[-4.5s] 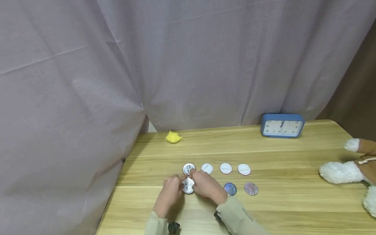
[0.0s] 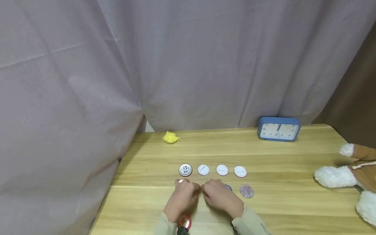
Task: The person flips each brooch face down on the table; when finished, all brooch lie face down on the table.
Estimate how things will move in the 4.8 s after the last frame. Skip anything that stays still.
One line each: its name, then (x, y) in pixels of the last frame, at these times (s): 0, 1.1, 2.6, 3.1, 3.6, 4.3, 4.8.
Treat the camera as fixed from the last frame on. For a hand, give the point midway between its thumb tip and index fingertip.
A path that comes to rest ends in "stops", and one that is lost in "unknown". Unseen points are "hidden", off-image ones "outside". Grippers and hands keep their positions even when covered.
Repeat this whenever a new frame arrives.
red and gold brooch: (185, 222) (178, 229) (177, 223) (186, 206) (199, 192) (205, 185) (205, 185)
left hand: (203, 192) (180, 226) (181, 223) (188, 207) (200, 189) (207, 181) (206, 183)
right hand: (212, 194) (188, 222) (192, 222) (200, 206) (207, 190) (213, 180) (214, 181)

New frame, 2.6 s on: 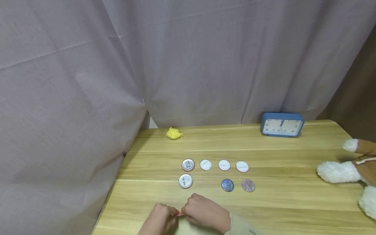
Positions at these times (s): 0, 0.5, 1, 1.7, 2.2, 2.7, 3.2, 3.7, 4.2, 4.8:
red and gold brooch: (179, 215) (188, 198) (200, 185) (206, 178) stops
left hand: (183, 215) (190, 200) (201, 184) (209, 176) (208, 178) (206, 178) (207, 176) (217, 172) (229, 183) (231, 187)
right hand: (194, 215) (202, 199) (209, 184) (215, 175) (216, 176) (216, 176) (217, 175) (225, 171) (236, 184) (236, 190)

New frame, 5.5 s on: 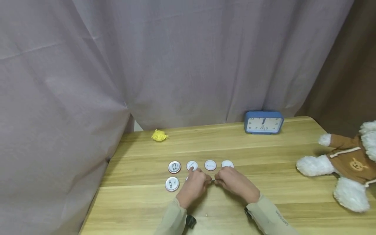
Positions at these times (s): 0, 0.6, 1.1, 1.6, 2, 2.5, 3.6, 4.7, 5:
left hand: (214, 183) (214, 180) (214, 179) (212, 178) (211, 177) (219, 175) (234, 187) (234, 183) (234, 178)
right hand: (222, 183) (222, 176) (222, 177) (224, 177) (224, 176) (230, 173) (244, 186) (244, 181) (242, 178)

